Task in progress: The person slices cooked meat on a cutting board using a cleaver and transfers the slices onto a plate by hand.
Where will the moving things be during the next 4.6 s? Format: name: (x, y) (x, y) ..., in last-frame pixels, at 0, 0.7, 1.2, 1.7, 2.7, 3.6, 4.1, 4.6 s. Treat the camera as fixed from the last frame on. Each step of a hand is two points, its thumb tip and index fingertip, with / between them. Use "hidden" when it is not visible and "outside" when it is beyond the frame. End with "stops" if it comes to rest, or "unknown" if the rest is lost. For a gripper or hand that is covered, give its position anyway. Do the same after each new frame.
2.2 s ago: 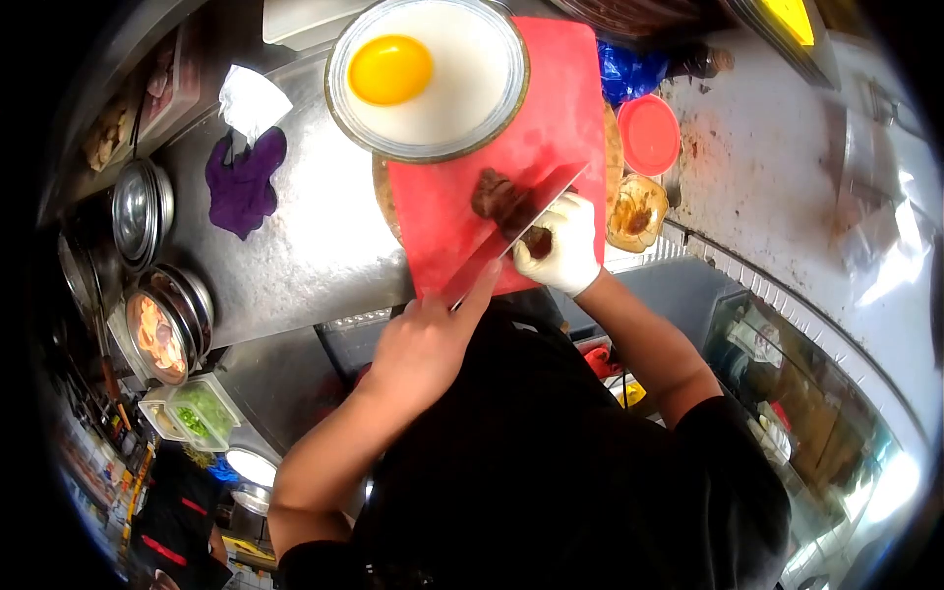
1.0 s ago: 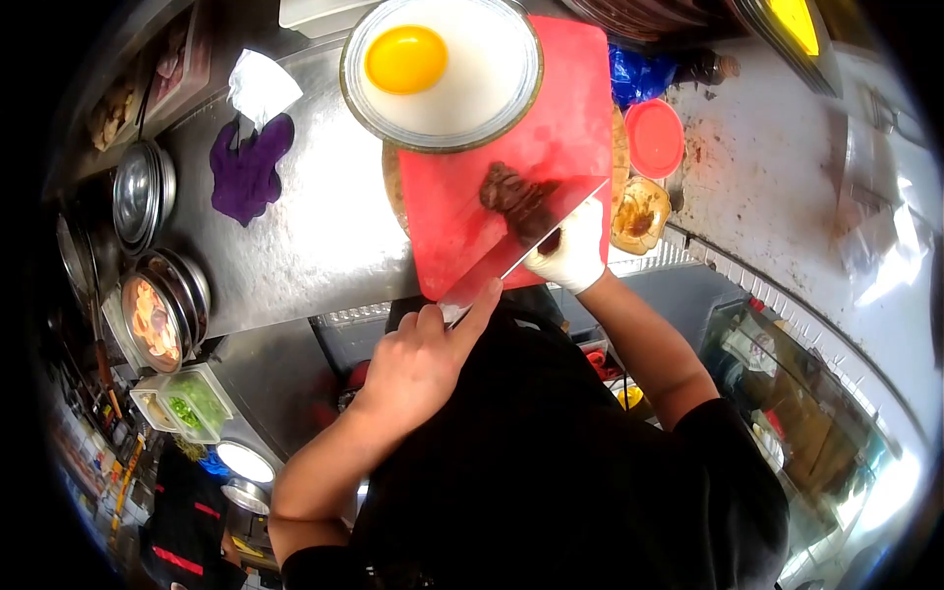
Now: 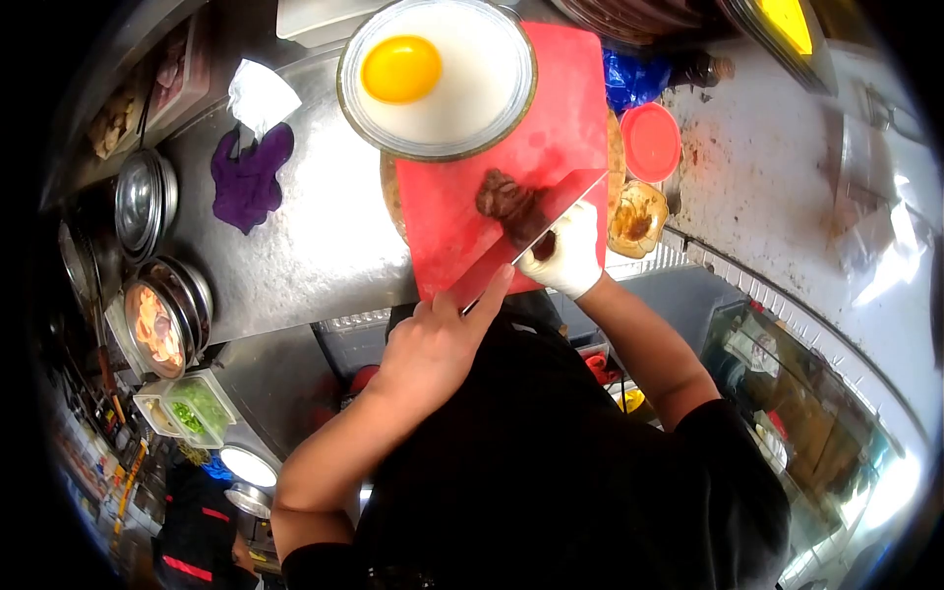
steel cleaver: (534, 230) (530, 222) (542, 194) (508, 209) (515, 248) (522, 246) (530, 243) (542, 216)
chunk of cooked meat: (543, 240) (541, 237) (540, 227) (542, 217) (544, 246) stops
left hand: (450, 327)/(497, 268) (455, 318)/(498, 258) (452, 291)/(499, 230) (426, 329)/(461, 272) (423, 350)/(471, 297) (430, 345)/(483, 287) (441, 338)/(492, 278) (463, 311)/(511, 253)
right hand: (525, 238)/(525, 229) (525, 240)/(529, 232) (524, 242)/(538, 225) (573, 244)/(602, 227) (523, 245)/(534, 227) stops

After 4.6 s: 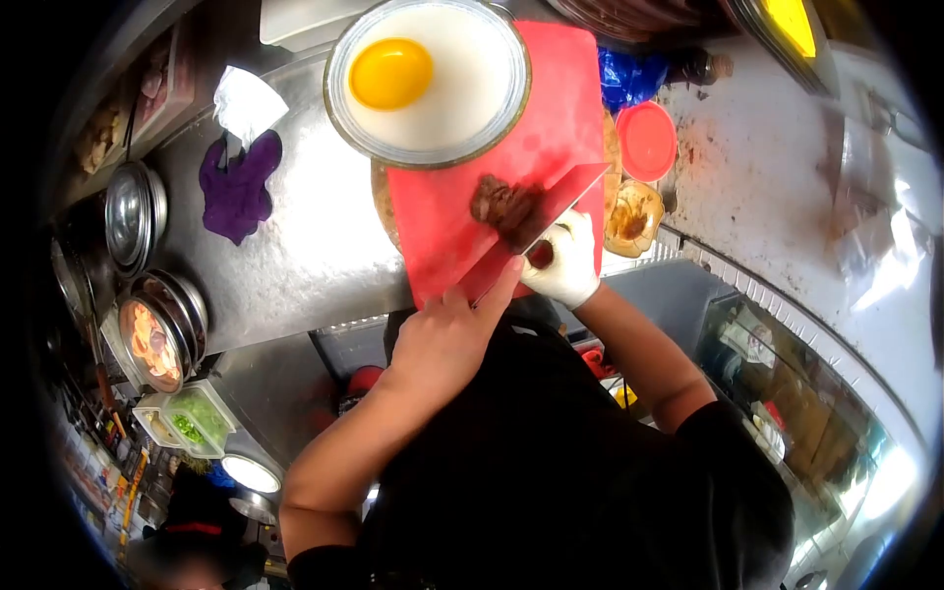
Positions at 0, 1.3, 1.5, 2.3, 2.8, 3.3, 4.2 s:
steel cleaver: (538, 224) (532, 196) (529, 205) (538, 208) (530, 219) (550, 225) (299, 269)
chunk of cooked meat: (541, 251) (539, 225) (539, 225) (550, 228) (574, 241) (619, 214) (600, 211)
left hand: (460, 322)/(508, 263) (457, 284)/(494, 221) (457, 294)/(487, 231) (464, 299)/(499, 235) (462, 295)/(496, 231) (461, 314)/(486, 261) (322, 353)/(303, 323)
right hand: (519, 250)/(524, 238) (561, 267)/(586, 241) (561, 264)/(599, 234) (525, 253)/(600, 204) (604, 259)/(581, 223) (610, 240)/(641, 204) (515, 237)/(527, 194)

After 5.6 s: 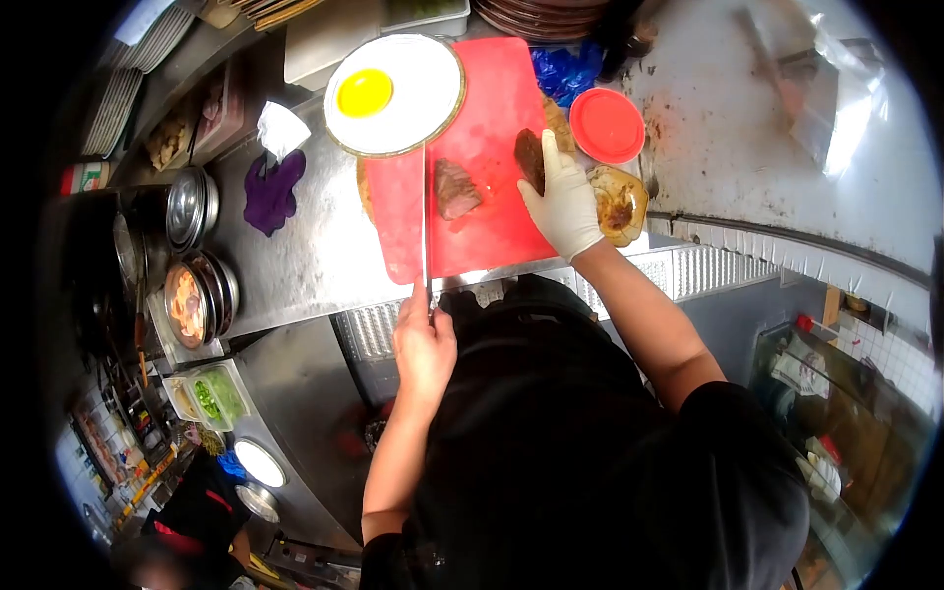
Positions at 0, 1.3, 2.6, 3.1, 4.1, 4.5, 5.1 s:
steel cleaver: (426, 215) (477, 213) (481, 207) (475, 202) stops
chunk of cooked meat: (529, 159) (551, 195) (539, 190) (546, 176) (525, 185) (519, 191) (523, 195)
left hand: (435, 311)/(420, 272) (453, 312)/(451, 276) (463, 305)/(456, 249) (447, 302)/(439, 244) (448, 300)/(446, 241) stops
right hand: (524, 187)/(549, 134) (580, 199)/(553, 176) (543, 196)/(540, 172) (570, 178)/(545, 173) (528, 217)/(538, 167) (516, 220)/(541, 165) (532, 196)/(533, 178)

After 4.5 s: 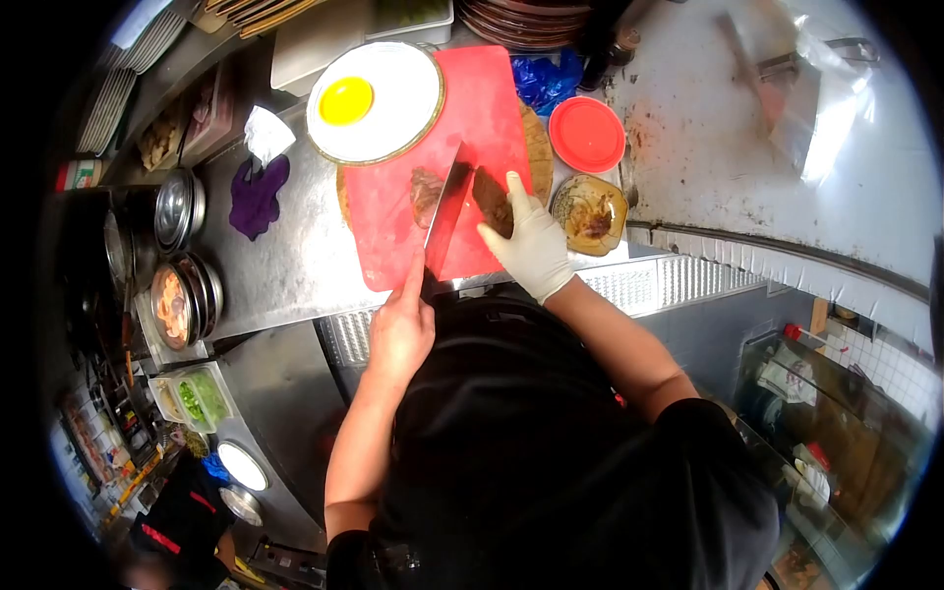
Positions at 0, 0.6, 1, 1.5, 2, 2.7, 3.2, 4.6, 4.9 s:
right hand: (490, 229)/(515, 174) (505, 205)/(508, 187) (508, 205)/(520, 172) (516, 209)/(506, 177) (518, 212)/(507, 185) (521, 212)/(517, 190) (505, 227)/(507, 201) (508, 220)/(522, 183) (487, 220)/(511, 182)

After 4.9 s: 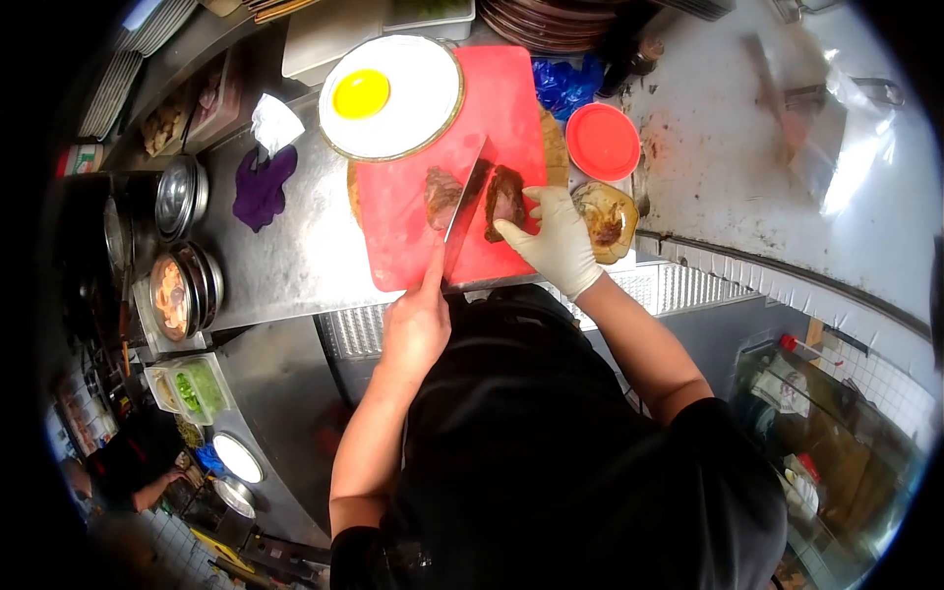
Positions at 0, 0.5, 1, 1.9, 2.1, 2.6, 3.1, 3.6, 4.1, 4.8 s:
left hand: (436, 299)/(433, 238) (439, 298)/(436, 238) (438, 296)/(436, 234) (430, 309)/(445, 253) (427, 307)/(441, 251) (425, 302)/(431, 249) (426, 303)/(433, 250) (435, 296)/(444, 237) stops
right hand: (504, 226)/(529, 189) (494, 236)/(522, 195) (548, 224)/(525, 201) (529, 226)/(526, 216) (527, 234)/(527, 222) (532, 229)/(540, 204) (520, 233)/(525, 198) (500, 249)/(505, 221) (485, 247)/(523, 182) (486, 247)/(522, 182)

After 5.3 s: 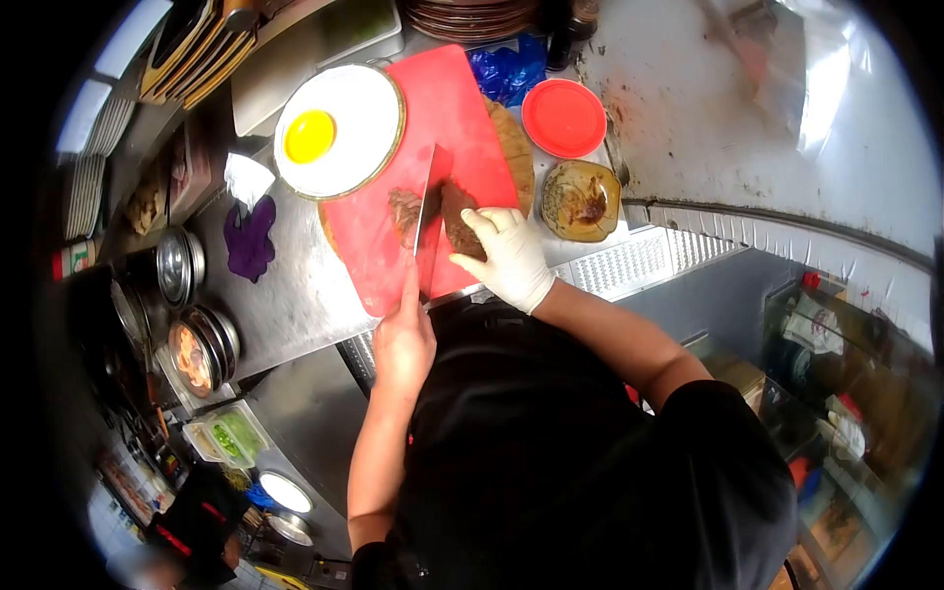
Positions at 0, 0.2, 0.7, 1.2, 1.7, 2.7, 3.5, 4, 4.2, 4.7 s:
chunk of cooked meat: (462, 220) (460, 221) (459, 222) (463, 222) (471, 211) (482, 214) (483, 210) (475, 210) (480, 203) (486, 203)
right hand: (459, 259)/(467, 213) (459, 259)/(464, 217) (460, 261)/(462, 218) (463, 254)/(469, 209) (473, 241)/(494, 193) (505, 214)/(497, 203) (504, 210)/(494, 199) (500, 201)/(486, 190) (510, 179)/(499, 164) (511, 206)/(498, 168)

